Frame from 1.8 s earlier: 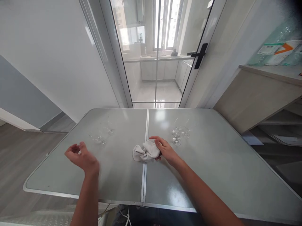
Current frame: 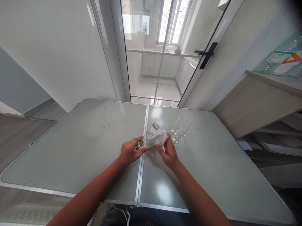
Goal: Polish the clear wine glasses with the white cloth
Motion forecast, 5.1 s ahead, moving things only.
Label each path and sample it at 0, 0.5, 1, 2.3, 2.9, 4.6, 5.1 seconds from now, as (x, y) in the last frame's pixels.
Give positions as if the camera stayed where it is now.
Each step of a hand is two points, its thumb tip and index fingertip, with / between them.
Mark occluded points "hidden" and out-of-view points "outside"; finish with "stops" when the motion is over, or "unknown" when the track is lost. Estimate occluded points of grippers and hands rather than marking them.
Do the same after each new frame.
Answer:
white cloth: (156, 136) (153, 142) (151, 143) (151, 144) (151, 144) (149, 155) (153, 149)
clear wine glass: (147, 143) (147, 145) (147, 144) (148, 145) (149, 144) (145, 154) (145, 153)
left hand: (148, 149)/(144, 138) (149, 153)/(147, 143) (147, 151)/(147, 142) (148, 151)/(147, 149) (146, 149)/(147, 139) (146, 158)/(144, 160) unknown
right hand: (155, 146)/(158, 140) (156, 147)/(152, 141) (157, 141)/(151, 140) (156, 140)/(149, 137) (156, 140)/(151, 134) (153, 147)/(150, 147) unknown

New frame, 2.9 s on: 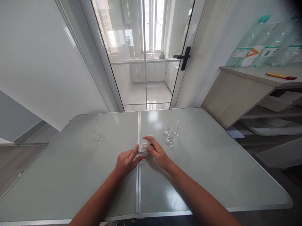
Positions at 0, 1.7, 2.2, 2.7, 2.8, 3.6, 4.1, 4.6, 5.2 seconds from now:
white cloth: (144, 149) (142, 162) (146, 155) (150, 149) (153, 146) (149, 153) (151, 166) (147, 161) (144, 150)
clear wine glass: (143, 150) (140, 161) (141, 160) (141, 159) (143, 157) (142, 158) (148, 167) (139, 166) (139, 146)
left hand: (142, 156)/(141, 146) (140, 165)/(139, 167) unknown
right hand: (148, 145)/(143, 140) (145, 153)/(143, 153) unknown

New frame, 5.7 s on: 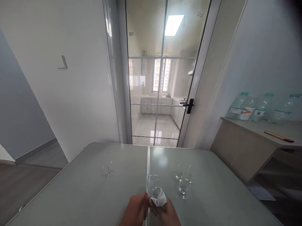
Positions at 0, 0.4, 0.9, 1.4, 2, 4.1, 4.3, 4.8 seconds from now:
white cloth: (155, 201) (152, 203) (152, 206) (158, 199) (163, 197) (206, 212) (216, 222) outside
clear wine glass: (153, 188) (148, 192) (146, 195) (150, 203) (157, 212) (198, 190) (199, 194) (199, 194)
left hand: (151, 198)/(148, 206) (150, 190)/(149, 182) (147, 191)/(147, 182) (157, 213)/(152, 188) (160, 224)/(158, 195) (97, 184)/(88, 176) (104, 179)/(90, 171) (116, 167)/(107, 162)

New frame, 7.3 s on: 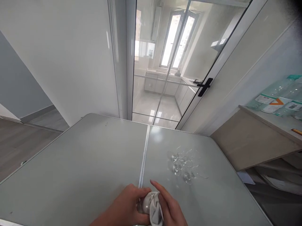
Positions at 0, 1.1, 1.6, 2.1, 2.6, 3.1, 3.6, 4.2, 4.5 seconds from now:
white cloth: (154, 208) (150, 206) (154, 202) (167, 183) (153, 179) (158, 170) (155, 175) (149, 201) (147, 193)
clear wine glass: (147, 204) (136, 211) (142, 203) (142, 188) (144, 184) (145, 176) stops
left hand: (153, 220)/(151, 208) (153, 207)/(147, 217) (151, 207)/(148, 215) (141, 178)/(148, 176) (140, 172)/(146, 173) (141, 172)/(141, 178) (141, 169)/(145, 174) (142, 169)/(146, 162) (142, 172)/(145, 163)
right hand: (156, 195)/(151, 187) (153, 196)/(143, 189) (152, 214)/(144, 213) (175, 177)/(170, 174) (155, 175)/(152, 164) (156, 167)/(149, 162) (148, 173)/(147, 167) (143, 191)/(141, 191) (144, 185)/(143, 181)

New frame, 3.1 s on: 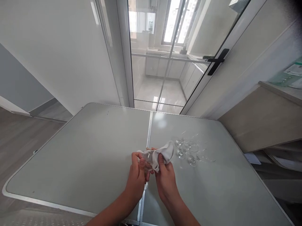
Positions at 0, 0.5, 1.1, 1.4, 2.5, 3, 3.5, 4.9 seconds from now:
white cloth: (161, 156) (159, 161) (153, 184) (151, 176) (165, 155) (148, 170) (153, 173) (164, 189)
clear wine glass: (148, 163) (149, 161) (148, 161) (147, 161) (145, 157) (143, 158) (147, 160) (168, 178)
left hand: (144, 159)/(145, 163) (144, 155)/(148, 159) (145, 156)/(149, 149) (145, 158)/(148, 149) (145, 161)/(140, 144) (139, 163)/(140, 146) (147, 168)/(146, 149) (170, 186)/(172, 165)
right hand: (160, 153)/(152, 149) (151, 159)/(150, 152) (147, 175)/(145, 175) (148, 169)/(147, 166) (170, 151)/(161, 149) (147, 168)/(144, 169) (146, 173)/(143, 172) (166, 182)/(163, 168)

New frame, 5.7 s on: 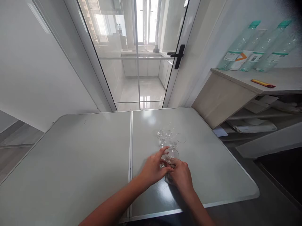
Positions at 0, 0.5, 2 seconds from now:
clear wine glass: (170, 158) (171, 151) (171, 149)
left hand: (171, 169)/(170, 148) (174, 161)/(170, 145) (167, 157)/(170, 153)
right hand: (169, 163)/(165, 163) (182, 191)/(179, 189) (181, 154)/(174, 152)

